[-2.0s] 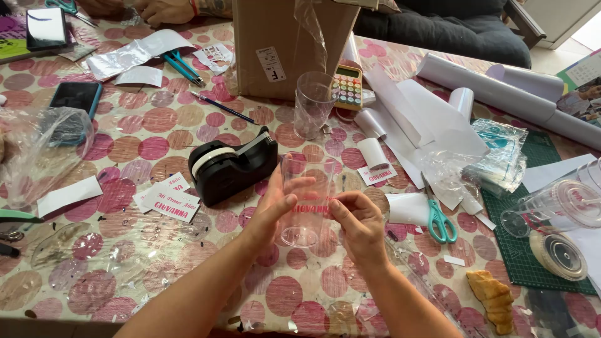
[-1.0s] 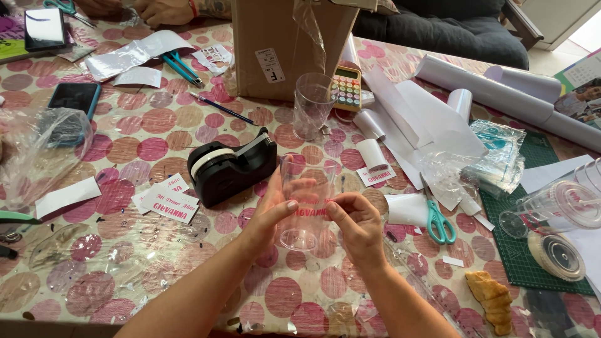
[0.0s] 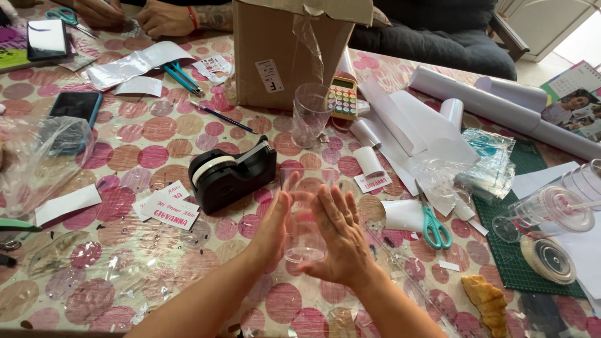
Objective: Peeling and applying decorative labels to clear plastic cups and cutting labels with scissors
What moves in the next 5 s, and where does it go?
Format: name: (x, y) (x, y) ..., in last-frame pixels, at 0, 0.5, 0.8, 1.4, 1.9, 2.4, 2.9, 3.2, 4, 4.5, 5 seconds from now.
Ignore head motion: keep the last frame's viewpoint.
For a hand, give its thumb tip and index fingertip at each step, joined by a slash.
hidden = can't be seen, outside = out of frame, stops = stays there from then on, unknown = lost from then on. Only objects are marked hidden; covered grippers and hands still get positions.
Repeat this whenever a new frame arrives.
clear plastic cup with pink lettering: (306, 216) (304, 218) (304, 214) (312, 225) (311, 220) (322, 223) (310, 223) (313, 225) (324, 222) (305, 222) (318, 224)
left hand: (283, 193)/(299, 173) (282, 191)/(285, 174) (276, 183)/(288, 173) (307, 219)/(292, 180) (299, 214)/(279, 172) (324, 217)/(297, 175) (303, 212)/(282, 169) (308, 212)/(283, 172) (326, 218)/(300, 174) (304, 204)/(277, 163) (315, 207)/(292, 169)
right hand: (297, 271)/(316, 201) (284, 258)/(298, 207) (290, 273)/(282, 261) (339, 209)/(356, 168) (335, 207)/(334, 175) (355, 204)/(358, 168) (337, 203)/(335, 175) (339, 205)/(337, 171) (358, 205)/(337, 176) (324, 211)/(313, 186) (342, 215)/(334, 186)

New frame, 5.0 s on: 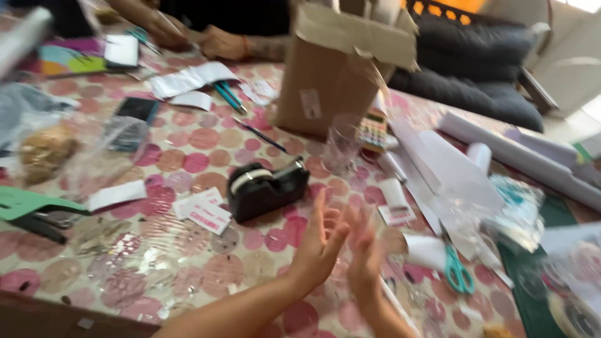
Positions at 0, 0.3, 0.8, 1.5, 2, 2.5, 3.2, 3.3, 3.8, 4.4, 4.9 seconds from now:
clear plastic cup with pink lettering: (344, 244) (340, 243) (328, 239) (334, 240) (343, 239) (342, 244) (311, 214) (312, 213) (325, 222) (328, 224) (327, 230)
left hand: (345, 226)/(324, 189) (342, 232)/(322, 194) (322, 215)/(302, 181) (340, 221)/(322, 188) (346, 223)/(323, 188) (349, 230)/(322, 194) (283, 185)/(301, 177) (287, 185)/(312, 180) (303, 196)/(307, 179) (308, 200)/(304, 178) (320, 213)/(305, 180)
right hand: (368, 239)/(360, 210) (367, 232)/(357, 211) (350, 225)/(334, 205) (359, 226)/(346, 198) (367, 231)/(358, 218) (367, 220)/(358, 198) (344, 239)/(342, 206) (369, 240)/(368, 205) (328, 270)/(350, 215) (321, 272)/(351, 216) (313, 269)/(361, 207)

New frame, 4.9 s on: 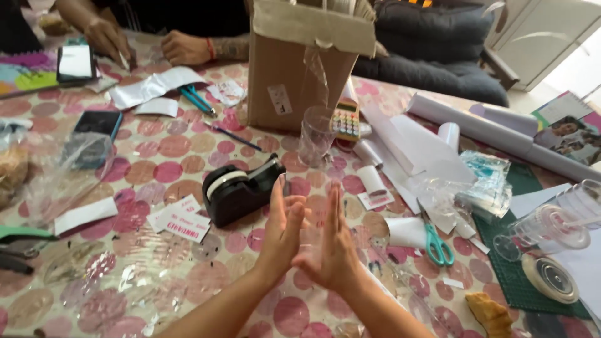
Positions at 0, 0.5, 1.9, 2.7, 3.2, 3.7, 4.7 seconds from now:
clear plastic cup with pink lettering: (306, 223) (301, 222) (314, 231) (313, 234) (317, 232) stops
left hand: (297, 206)/(281, 175) (292, 205)/(275, 175) (318, 217)/(297, 187) (322, 220)/(302, 190) (319, 217)/(301, 188) (314, 214)/(300, 191) (306, 209)/(305, 192)
right hand: (296, 262)/(336, 195) (281, 273)/(316, 205) (339, 224)/(337, 222) (342, 232)/(342, 228) (344, 229)/(337, 216) (345, 229)/(339, 223) (345, 232)/(339, 228)

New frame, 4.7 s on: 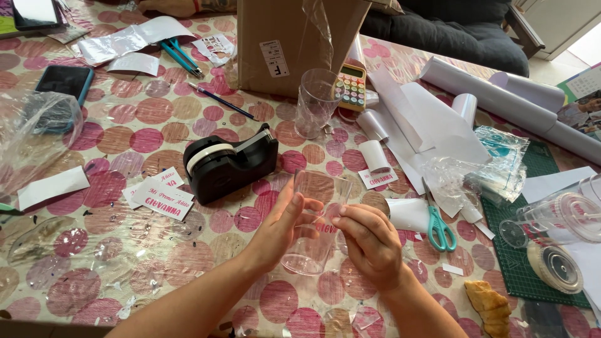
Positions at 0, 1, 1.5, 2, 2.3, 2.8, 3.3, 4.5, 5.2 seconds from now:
left hand: (299, 195)/(300, 172) (294, 193)/(301, 170) (296, 190)/(321, 201) (309, 200)/(305, 169) (306, 198)/(308, 176) (303, 197)/(308, 177) (318, 216)/(297, 167) (313, 213)/(300, 168) (311, 214)/(305, 170)
right hand: (342, 223)/(335, 219) (345, 228)/(336, 224) (338, 236)/(339, 226) (338, 225)/(323, 219) (339, 236)/(321, 224) (342, 233)/(323, 226) (344, 231)/(327, 223) (344, 235)/(329, 229) (343, 238)/(330, 231)

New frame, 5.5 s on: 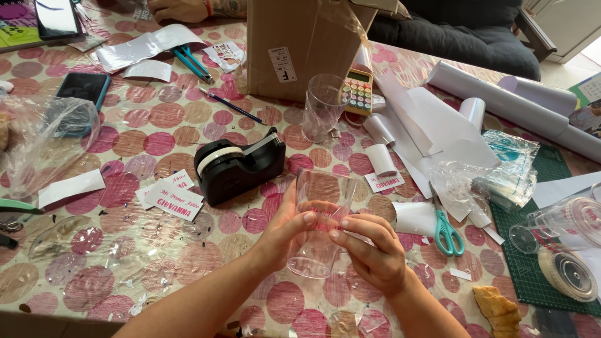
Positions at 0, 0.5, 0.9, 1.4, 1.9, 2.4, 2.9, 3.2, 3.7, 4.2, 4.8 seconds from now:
clear plastic cup with pink lettering: (318, 224) (316, 223) (317, 224) (315, 223) (315, 218) (311, 207) (319, 219) (323, 219) (326, 218) (324, 220) (321, 218)
left hand: (313, 214)/(307, 173) (310, 213)/(306, 173) (309, 213)/(309, 172) (307, 211)/(308, 172) (310, 205)/(306, 169) (305, 197)/(290, 164) (324, 212)/(304, 169) (328, 213)/(310, 172) (321, 208)/(313, 171) (314, 207)/(314, 173) (307, 205)/(314, 174)
right hand: (347, 240)/(334, 234) (348, 241)/(336, 235) (348, 241)/(336, 236) (346, 241)/(337, 236) (336, 233)/(342, 226) (527, 258)/(513, 163) (358, 224)/(375, 210) (349, 235)/(341, 230) (351, 234)/(344, 230) (352, 240)/(344, 235) (349, 240)/(343, 235)

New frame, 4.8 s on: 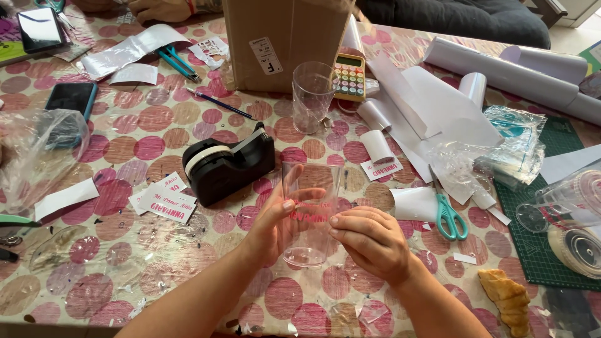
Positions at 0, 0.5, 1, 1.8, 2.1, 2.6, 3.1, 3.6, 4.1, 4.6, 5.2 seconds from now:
left hand: (294, 203)/(302, 169) (291, 202)/(303, 170) (284, 201)/(303, 172) (285, 203)/(300, 171) (309, 217)/(299, 168) (318, 232)/(298, 167) (324, 238)/(291, 165) (323, 235)/(296, 167) (322, 235)/(297, 169) (323, 216)/(277, 159) (296, 204)/(282, 164)
right hand: (338, 235)/(331, 232) (335, 237)/(331, 233) (334, 239)/(331, 234) (339, 240)/(333, 236) (333, 255)/(328, 255) (334, 227)/(343, 217) (336, 229)/(343, 218) (334, 228)/(342, 218) (335, 227)/(343, 217) (325, 233)/(338, 224) (332, 217)/(337, 225)

